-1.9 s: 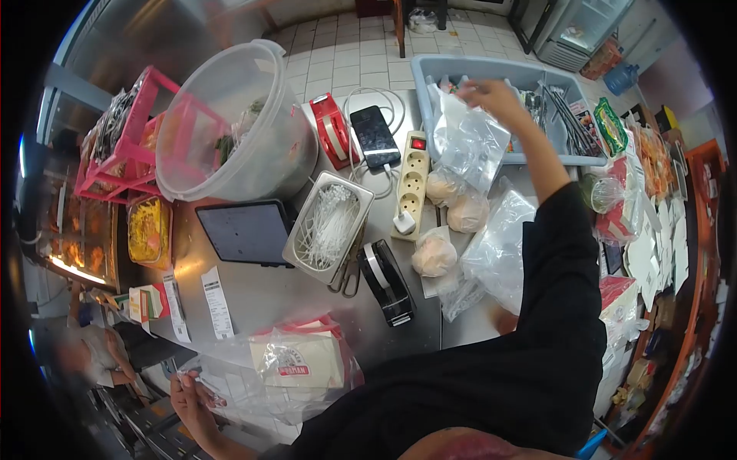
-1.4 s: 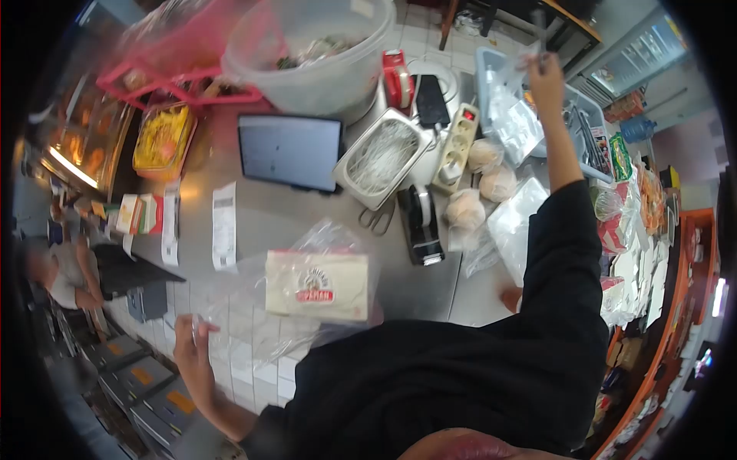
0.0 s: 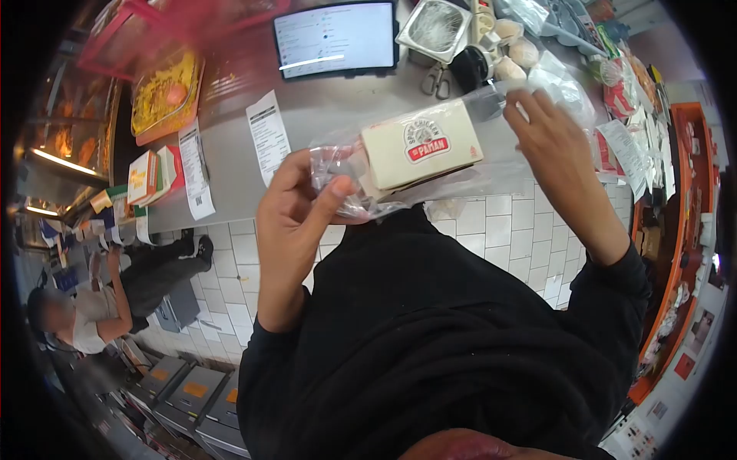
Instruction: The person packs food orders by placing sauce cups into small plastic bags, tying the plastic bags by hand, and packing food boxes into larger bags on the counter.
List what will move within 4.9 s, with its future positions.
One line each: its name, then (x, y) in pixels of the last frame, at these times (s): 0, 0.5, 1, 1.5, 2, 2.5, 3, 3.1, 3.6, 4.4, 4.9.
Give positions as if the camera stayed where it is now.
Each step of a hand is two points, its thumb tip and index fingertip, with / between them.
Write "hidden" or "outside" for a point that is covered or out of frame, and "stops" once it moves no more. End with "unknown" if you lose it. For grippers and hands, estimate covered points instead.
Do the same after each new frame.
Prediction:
clear plastic bag with food boxes: (417, 149) (461, 133) (482, 169) (482, 67) (409, 149) (421, 142) (409, 139) (413, 136) (419, 132) (414, 124) (408, 131)
wrapped black straw: (489, 98) (501, 86) (513, 74) (525, 61) hidden hidden hidden hidden hidden hidden hidden
white zip tie: hidden hidden hidden hidden hidden hidden hidden hidden (475, 31) (425, 119) (419, 109)
left hand: (350, 187)/(344, 158) (476, 161)/(484, 127) (474, 173)/(474, 167) outside (417, 88)/(410, 104) (424, 123)/(415, 133) (416, 119)/(402, 123) (412, 110)/(403, 115) (419, 118)/(408, 116) (419, 135)/(422, 119) (406, 129)/(408, 121)
right hand: (523, 129)/(507, 111) (466, 183)/(454, 149) (545, 123)/(547, 109) (535, 104)/(583, 63) (549, 6)/(542, 4) (478, 8)/(471, 4) (440, 25)/(437, 22) (440, 25)/(438, 22) (477, 20)/(471, 17) (430, 138)/(434, 129) (431, 106)/(425, 104)

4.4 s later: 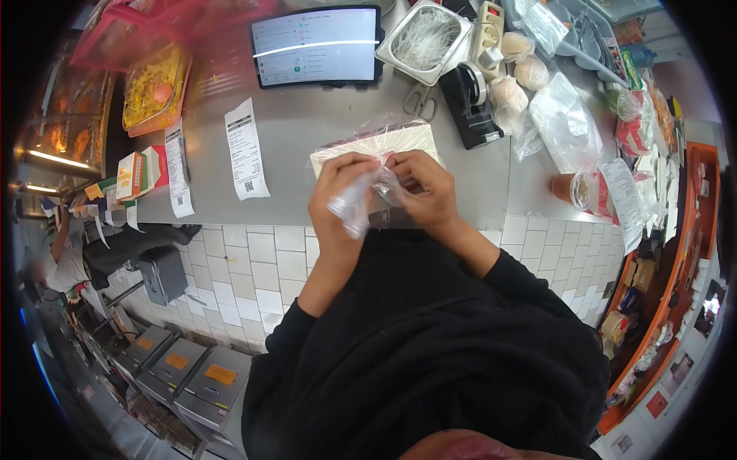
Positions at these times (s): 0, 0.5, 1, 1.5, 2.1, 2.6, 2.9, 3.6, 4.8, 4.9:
printed order receipt: (245, 149) (245, 149) (245, 149) (245, 149) (245, 149) (245, 149) (245, 149) (250, 172) (488, 212) (478, 209)
ballpoint pen: hidden hidden hidden hidden hidden (194, 146) (270, 168) hidden (287, 141) (287, 141)
left hand: (370, 183)/(373, 167) (360, 172)/(362, 163) (365, 178)/(367, 166) (370, 179)/(370, 166) (253, 206)/(243, 190) (256, 211)/(242, 199) (256, 209)/(245, 196) (239, 181)/(220, 175) (501, 162)/(497, 168) (485, 161)/(477, 165)
right hand: (386, 183)/(392, 173) (389, 149)/(385, 143) (380, 155)/(383, 152) (395, 156)/(397, 150) (211, 180)/(216, 174) (170, 153)/(180, 146) (237, 170)/(245, 178) (273, 179)/(256, 163) (523, 239)/(517, 243) (522, 233)/(515, 237)

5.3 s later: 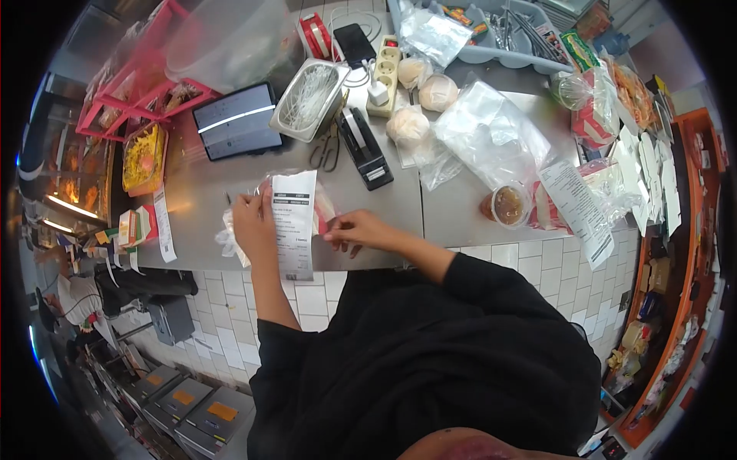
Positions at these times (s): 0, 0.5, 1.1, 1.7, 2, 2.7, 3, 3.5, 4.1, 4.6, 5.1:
clear plastic bag with food boxes: (282, 216) (266, 209) (259, 223) stops
stack of small clear plastic bags: (435, 34) (433, 25) (435, 41) (386, 152) (447, 129) (480, 111) stops
small clear plastic cup bag: hidden hidden hidden hidden (527, 172) (533, 263) (443, 267) (294, 324) (297, 355) (342, 305) (362, 291)
left hand: (268, 200)/(259, 187) (244, 232)/(224, 216) (304, 123)/(322, 121) (384, 93)/(415, 109) (460, 77)/(474, 96) (475, 240)/(498, 246) (317, 234)/(388, 253) (263, 349)/(262, 350) (283, 357)/(286, 351) (337, 297)/(337, 291) (338, 284)/(344, 281)
right hand: (327, 235)/(334, 243) (417, 29)/(414, 31) (448, 33)/(441, 32) (414, 191)/(419, 179) (533, 200)/(543, 201) (613, 246)/(597, 224) (555, 233)/(538, 206) (345, 281)/(357, 273) (314, 361)/(323, 356) (364, 309)/(364, 299) (395, 283)/(401, 283)

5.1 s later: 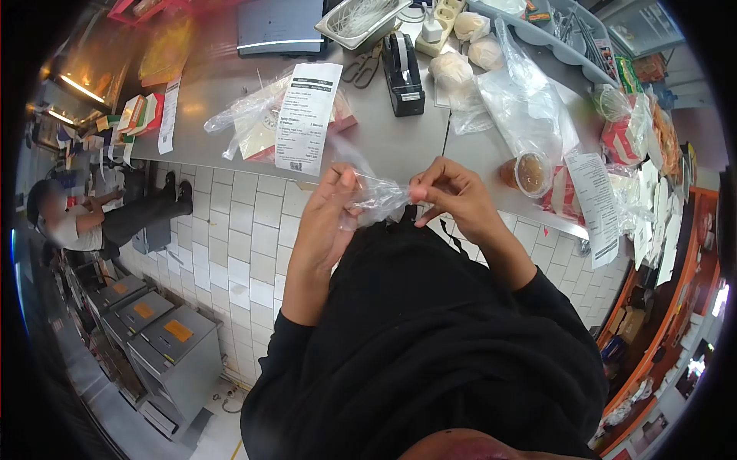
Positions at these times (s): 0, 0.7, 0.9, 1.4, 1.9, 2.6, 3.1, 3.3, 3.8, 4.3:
small clear plastic cup bag: (374, 193) (405, 171) (394, 178) (388, 183) (395, 156) (420, 172) (427, 173) (418, 176) (432, 177) (423, 183)
left hand: (351, 177)/(358, 177) (403, 179)/(405, 158) (385, 165)/(378, 146) (380, 175)/(404, 143) (354, 148)/(369, 154) (409, 162)/(416, 159) (419, 172)/(407, 169) (408, 177)/(392, 177) (411, 188)/(407, 184) (385, 150)/(385, 130)
right hand: (414, 193)/(418, 197) (434, 177)/(445, 173) (416, 199)/(422, 190) (405, 200)/(413, 187) (442, 153)/(431, 151) (450, 183)/(452, 190) (452, 176)/(462, 180) (439, 190)/(439, 185) (464, 170)/(466, 176) (460, 198)/(475, 188)

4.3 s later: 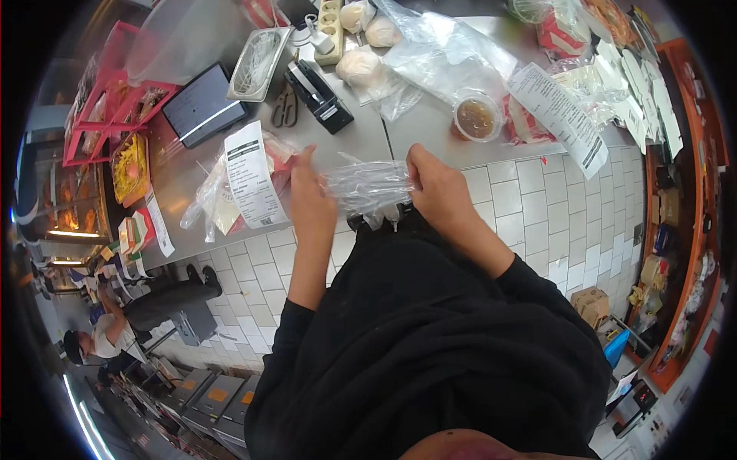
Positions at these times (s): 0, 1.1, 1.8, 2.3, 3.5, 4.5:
small clear plastic cup bag: (366, 186) (356, 183) (328, 185) (349, 196) (343, 188) (190, 279)
sealed plastic cup of brown drink: (474, 118) (355, 177) (326, 192) (343, 201) (339, 189) (172, 280)
left hand: (323, 174)/(313, 158) (322, 183)/(329, 183) (344, 197)/(346, 173) (338, 186)/(339, 187) (315, 184)/(318, 188) (177, 296)/(177, 291)
right hand: (408, 181)/(414, 166) (385, 190)/(383, 165) (328, 214)/(307, 210) (361, 209)/(358, 180) (354, 166)/(354, 160) (176, 291)/(166, 282)

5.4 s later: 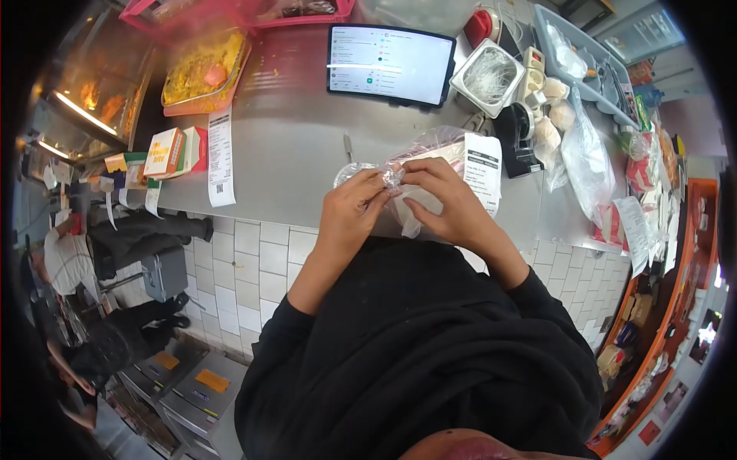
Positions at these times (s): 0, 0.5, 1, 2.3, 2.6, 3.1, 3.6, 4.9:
clear plastic bag with food boxes: (432, 172) (426, 191) (435, 191) (430, 195) (429, 192) (436, 194) (429, 176) (430, 178)
small clear plastic cup bag: (366, 178) (393, 175) (361, 186) (361, 186) (361, 186) (361, 186) (361, 186) (390, 188)
sealed plastic cup of brown drink: (355, 184) (355, 184) (355, 184) (355, 184) (355, 184) (355, 184) (355, 184) (373, 189)
left hand: (390, 192)/(392, 178) (397, 167)/(392, 162) (453, 147)/(452, 144) (435, 133)/(442, 107) (419, 119)/(446, 119) (447, 175)/(459, 129) (422, 190)/(448, 170) (436, 169)/(424, 166)
right hand: (407, 200)/(406, 181) (421, 164)/(426, 162) (443, 212)/(469, 172) (437, 160)/(442, 139) (452, 156)/(453, 150) (445, 182)/(450, 164) (440, 170)/(431, 156) (625, 189)/(641, 193)

